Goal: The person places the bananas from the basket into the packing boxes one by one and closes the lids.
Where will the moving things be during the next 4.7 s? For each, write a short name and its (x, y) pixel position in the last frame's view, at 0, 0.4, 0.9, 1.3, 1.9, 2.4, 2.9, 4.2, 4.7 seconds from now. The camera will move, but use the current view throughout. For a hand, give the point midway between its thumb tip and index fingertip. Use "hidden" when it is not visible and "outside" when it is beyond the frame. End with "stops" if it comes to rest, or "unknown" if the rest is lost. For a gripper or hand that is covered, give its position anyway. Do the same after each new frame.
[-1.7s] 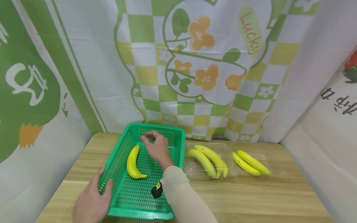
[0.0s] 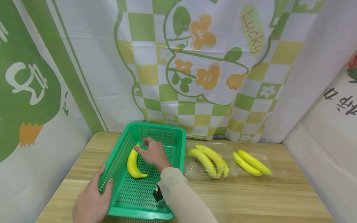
yellow banana: (132, 164) (132, 164) (132, 163) (133, 160) (136, 143) (141, 140) (144, 137) stops
right hand: (135, 143) (131, 152) (128, 160) (130, 159) (133, 140) (133, 135) (136, 131) stops

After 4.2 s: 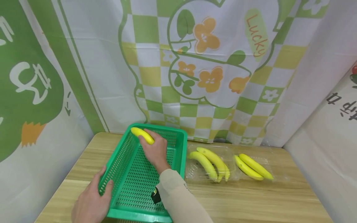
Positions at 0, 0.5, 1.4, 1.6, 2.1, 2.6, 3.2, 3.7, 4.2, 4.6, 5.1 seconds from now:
yellow banana: (147, 138) (147, 138) (147, 137) (147, 137) (147, 137) (147, 137) (155, 133) (171, 130) (197, 134) (218, 142) (243, 154)
right hand: (139, 131) (139, 132) (139, 132) (139, 132) (139, 132) (139, 132) (146, 129) (162, 125) (187, 129) (208, 137) (234, 148)

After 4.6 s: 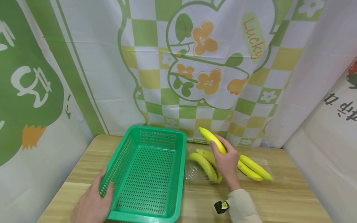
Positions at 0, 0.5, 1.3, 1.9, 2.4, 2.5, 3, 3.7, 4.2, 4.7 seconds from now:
yellow banana: (217, 143) (242, 155) (258, 159) (257, 164) (256, 162) (256, 162) (250, 165) (250, 166) (251, 168) (254, 168)
right hand: (208, 138) (234, 149) (249, 155) (250, 160) (249, 160) (249, 160) (243, 164) (244, 161) (239, 162) (243, 166)

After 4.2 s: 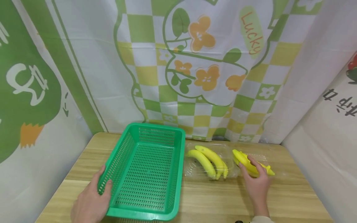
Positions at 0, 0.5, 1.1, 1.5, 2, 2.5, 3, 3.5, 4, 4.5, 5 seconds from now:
left hand: (104, 169) (105, 168) (176, 149) (206, 136) (226, 122) (232, 116) (238, 129) (240, 144) (247, 170) (243, 172) (241, 172)
right hand: (238, 159) (241, 163) (259, 150) (271, 134) (276, 117) (276, 117) (283, 133) (281, 152) (280, 167) (276, 171) (277, 173)

